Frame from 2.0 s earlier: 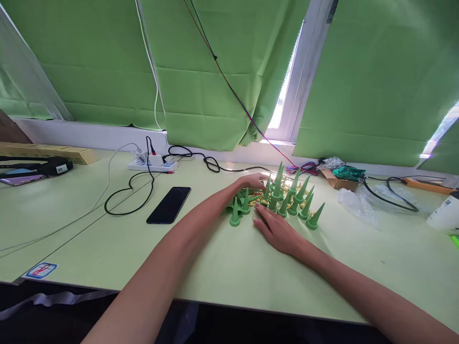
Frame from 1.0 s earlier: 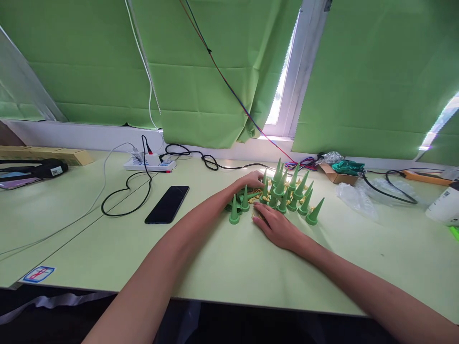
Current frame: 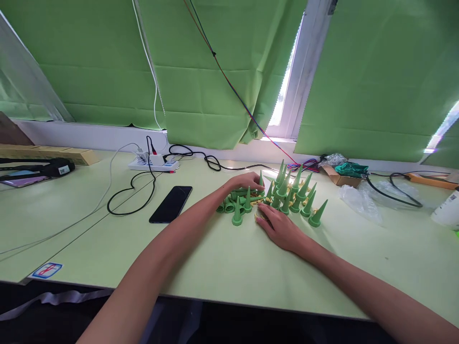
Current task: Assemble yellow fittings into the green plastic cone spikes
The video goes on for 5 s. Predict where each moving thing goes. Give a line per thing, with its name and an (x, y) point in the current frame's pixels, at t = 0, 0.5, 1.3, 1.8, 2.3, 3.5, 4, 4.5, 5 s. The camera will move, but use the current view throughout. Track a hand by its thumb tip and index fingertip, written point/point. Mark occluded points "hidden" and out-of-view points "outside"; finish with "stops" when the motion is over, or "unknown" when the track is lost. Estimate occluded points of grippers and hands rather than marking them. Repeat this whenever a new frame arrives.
green plastic cone spike: (237, 215) (237, 215) (237, 215) (237, 215) (237, 215) (237, 215) (239, 212) (249, 214) (250, 214)
small yellow fitting: hidden hidden hidden hidden hidden hidden (259, 217) (261, 215) (263, 208)
left hand: (265, 191)/(261, 191) (264, 196)/(265, 193) (265, 197)/(268, 192) (266, 196)/(265, 196) (265, 196)/(267, 194) (261, 175)/(260, 172) (245, 203)/(238, 213) (256, 215)/(244, 221) (257, 212)/(244, 217)
right hand: (259, 218)/(255, 210) (262, 215)/(258, 214) (261, 216)/(259, 218) (262, 216)/(258, 216) (262, 216)/(259, 217) (263, 214)/(259, 215) (258, 220)/(259, 217) (260, 216)/(261, 223) (266, 209)/(262, 214)

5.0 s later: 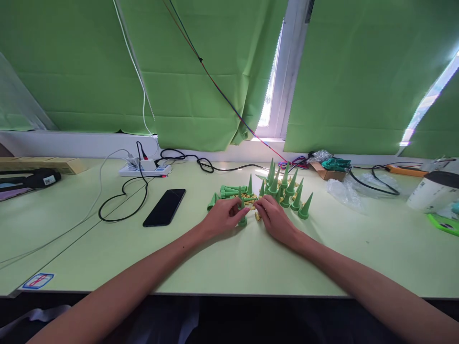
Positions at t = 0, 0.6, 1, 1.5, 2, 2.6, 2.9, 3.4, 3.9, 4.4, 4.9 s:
small yellow fitting: (254, 205) (252, 214) (252, 213) (252, 213) (253, 211) (252, 211) (252, 211) (253, 215) (251, 219) (250, 214) (252, 217)
left hand: (248, 209)/(237, 216) (251, 218)/(239, 222) (250, 219)/(238, 223) (252, 215)/(243, 223) (250, 205)/(235, 216) (251, 206)/(237, 218) (252, 209)/(238, 220) (253, 217)/(243, 223) (252, 222)/(240, 225) (253, 216)/(245, 222) (250, 220)/(250, 222)
right hand: (257, 206)/(254, 212) (255, 211)/(253, 215) (255, 213)/(255, 216) (252, 214)/(255, 215) (254, 211)/(257, 218) (254, 213)/(255, 218) (254, 212)/(255, 219) (255, 213)/(257, 221) (254, 212)/(262, 224) (254, 212)/(251, 215) (256, 213)/(261, 225)

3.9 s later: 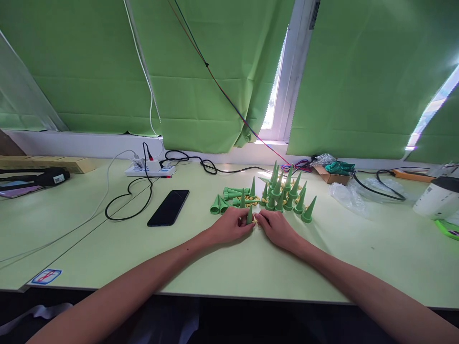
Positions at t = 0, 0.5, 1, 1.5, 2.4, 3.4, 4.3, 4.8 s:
left hand: (255, 224)/(243, 227) (257, 218)/(249, 223) (253, 222)/(253, 224) (252, 220)/(253, 222) (252, 221)/(252, 223) (252, 223)/(258, 222) (253, 220)/(254, 223) (254, 219)/(257, 219)
right hand: (257, 214)/(265, 227) (257, 214)/(254, 217) (259, 215)/(264, 227) (258, 212)/(261, 222) (257, 215)/(259, 223) (260, 211)/(265, 226) (259, 215)/(257, 218) (260, 212)/(264, 226)

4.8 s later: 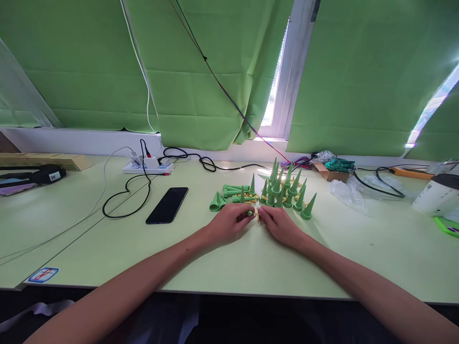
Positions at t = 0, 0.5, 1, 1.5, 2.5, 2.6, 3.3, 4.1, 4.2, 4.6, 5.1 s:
green plastic cone spike: (250, 213) (245, 203) (248, 211) (249, 210) (256, 206) (256, 208) (255, 214) (256, 214) (256, 215) (254, 207) (250, 206)
small yellow fitting: (256, 214) (253, 208) (254, 215) (255, 213) (261, 202) (261, 201) (260, 208) (260, 206) (260, 206) (260, 204) (257, 210)
left hand: (253, 216)/(256, 217) (255, 210)/(252, 213) (254, 218)/(252, 221) (253, 217)/(254, 218) (251, 206)/(250, 201) (249, 201)/(246, 211) (256, 214)/(244, 221) (251, 216)/(261, 209) (248, 216)/(261, 208) (253, 206)/(252, 203) (256, 208)/(253, 216)
right hand: (260, 209)/(264, 223) (256, 213)/(253, 208) (257, 213)/(259, 221) (258, 210)/(264, 221) (264, 202)/(268, 214) (264, 202)/(268, 213) (262, 206)/(269, 219) (263, 207)/(270, 224) (263, 207)/(270, 224) (263, 205)/(270, 219) (259, 210)/(261, 219)

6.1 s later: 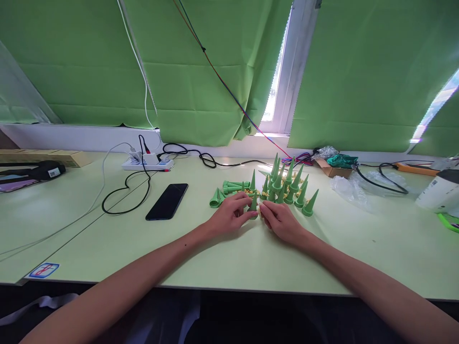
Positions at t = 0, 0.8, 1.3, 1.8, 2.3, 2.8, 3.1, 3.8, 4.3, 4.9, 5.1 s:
left hand: (258, 212)/(256, 214) (255, 203)/(248, 203) (253, 198)/(252, 218) (255, 202)/(244, 216) (257, 210)/(253, 204) (256, 207)/(252, 198) (255, 200)/(252, 214) (253, 195)/(255, 224) (255, 203)/(254, 212) (259, 211)/(257, 204) (259, 212)/(256, 205)

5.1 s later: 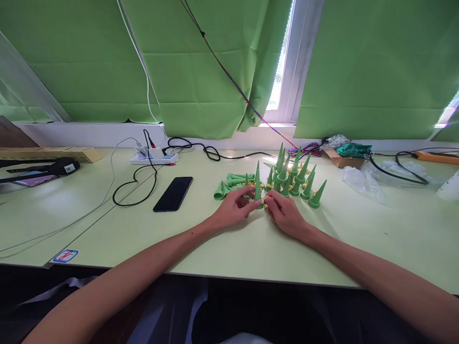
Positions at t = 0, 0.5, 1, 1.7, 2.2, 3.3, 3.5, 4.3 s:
green plastic cone spike: (258, 192) (255, 189) (256, 188) (258, 196) (258, 199) (260, 205) (260, 201) (261, 196)
small yellow fitting: (264, 201) hidden hidden (264, 190) (264, 198) (266, 203) (265, 202) hidden
left hand: (263, 203)/(260, 196) (261, 200)/(254, 199) (260, 199)/(256, 198) (256, 188)/(253, 221) (258, 190)/(256, 215) (264, 204)/(262, 196) (264, 204)/(262, 193) (260, 200)/(260, 192)

